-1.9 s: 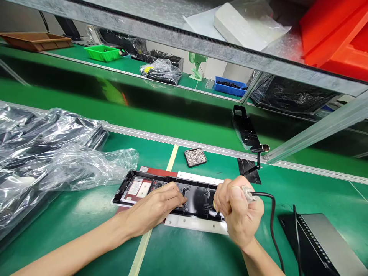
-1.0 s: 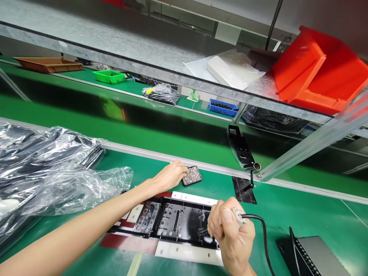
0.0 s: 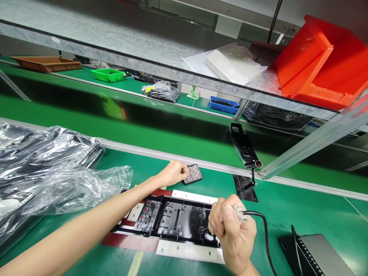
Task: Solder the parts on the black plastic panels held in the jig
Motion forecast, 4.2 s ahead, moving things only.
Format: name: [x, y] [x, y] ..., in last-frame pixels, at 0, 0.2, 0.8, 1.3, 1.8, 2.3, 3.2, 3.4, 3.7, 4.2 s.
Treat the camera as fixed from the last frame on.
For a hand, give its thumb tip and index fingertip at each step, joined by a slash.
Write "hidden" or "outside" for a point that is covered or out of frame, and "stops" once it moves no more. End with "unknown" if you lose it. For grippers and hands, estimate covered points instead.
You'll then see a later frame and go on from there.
yellow-handled soldering iron: [232, 217] [231, 218] [230, 216] [231, 216] [230, 216] [230, 216] [224, 221] [223, 223] [217, 228] [221, 226]
left hand: [186, 173]/[186, 177] [186, 176]/[186, 178] [184, 208]/[182, 215] [177, 212]/[184, 211] [173, 212]/[184, 210] [173, 210]/[184, 209] [180, 201]/[187, 195] [174, 201]/[182, 195] stops
right hand: [225, 204]/[224, 225] [225, 204]/[225, 225] [224, 203]/[224, 223] [225, 204]/[224, 224] [224, 203]/[224, 223] [224, 203]/[224, 223] [239, 205]/[226, 206] [234, 204]/[224, 219] [231, 210]/[219, 227] [238, 213]/[221, 208]

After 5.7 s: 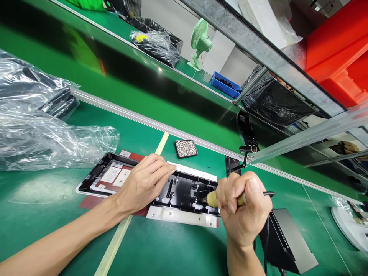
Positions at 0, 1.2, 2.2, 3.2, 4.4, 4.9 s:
yellow-handled soldering iron: [233, 199] [236, 199] [237, 199] [237, 200] [237, 191] [232, 190]
right hand: [250, 176]/[235, 198] [249, 177]/[237, 200] [248, 176]/[236, 200] [248, 177]/[237, 200] [234, 177]/[221, 156] [233, 179]/[215, 171]

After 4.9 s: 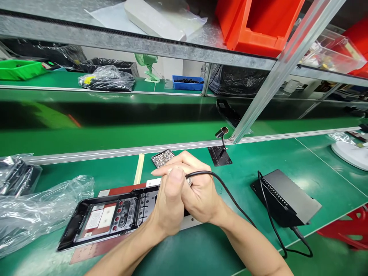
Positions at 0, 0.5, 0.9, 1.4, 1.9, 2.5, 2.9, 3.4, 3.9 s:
left hand: [177, 170]/[193, 176] [179, 169]/[195, 177] [172, 166]/[190, 175] [176, 166]/[180, 183] [177, 167]/[188, 184] [176, 168]/[187, 185] [179, 168]/[188, 184] [176, 168]/[183, 184] [172, 169]/[182, 187]
right hand: [170, 176]/[151, 176] [171, 174]/[154, 186] [170, 174]/[155, 183] [169, 172]/[159, 182] [171, 171]/[160, 183] [171, 171]/[159, 182] [172, 171]/[160, 182] [166, 173]/[156, 182] [169, 175]/[156, 183]

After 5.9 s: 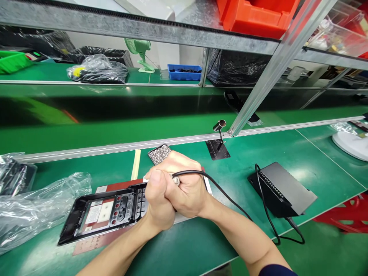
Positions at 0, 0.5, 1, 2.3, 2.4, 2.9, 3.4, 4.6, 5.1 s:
yellow-handled soldering iron: [173, 184] [173, 184] [170, 185] [165, 192] [166, 191] [164, 194] stops
right hand: [158, 175]/[149, 185] [157, 176]/[146, 184] [157, 174]/[138, 165] [170, 165]/[173, 189] [171, 164]/[173, 188] [170, 167]/[171, 191] [167, 168]/[170, 191] [168, 170]/[173, 194] [169, 170]/[172, 194]

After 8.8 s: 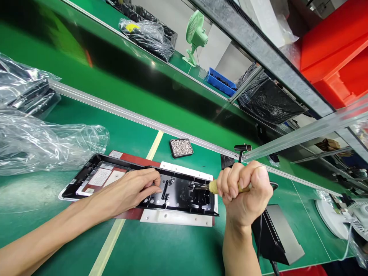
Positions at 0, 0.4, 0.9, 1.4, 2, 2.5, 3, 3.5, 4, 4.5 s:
yellow-handled soldering iron: [233, 187] [230, 185] [227, 183] [226, 177] [230, 174] [231, 174] [231, 175] [231, 175] [231, 175] [233, 179]
left hand: [160, 186]/[153, 191] [160, 186]/[154, 191] [160, 186]/[152, 191] [160, 187]/[152, 190] [159, 187]/[150, 191] [160, 187]/[150, 190] [159, 187]/[150, 190] [160, 187]/[151, 188] [159, 188]/[153, 185] [199, 172]/[196, 169]
right hand: [254, 166]/[244, 188] [248, 165]/[241, 186] [245, 161]/[235, 184] [236, 155]/[228, 177] [237, 154]/[229, 176] [237, 153]/[228, 175] [238, 153]/[228, 175] [235, 154]/[225, 176] [235, 155]/[223, 175] [236, 155]/[216, 157]

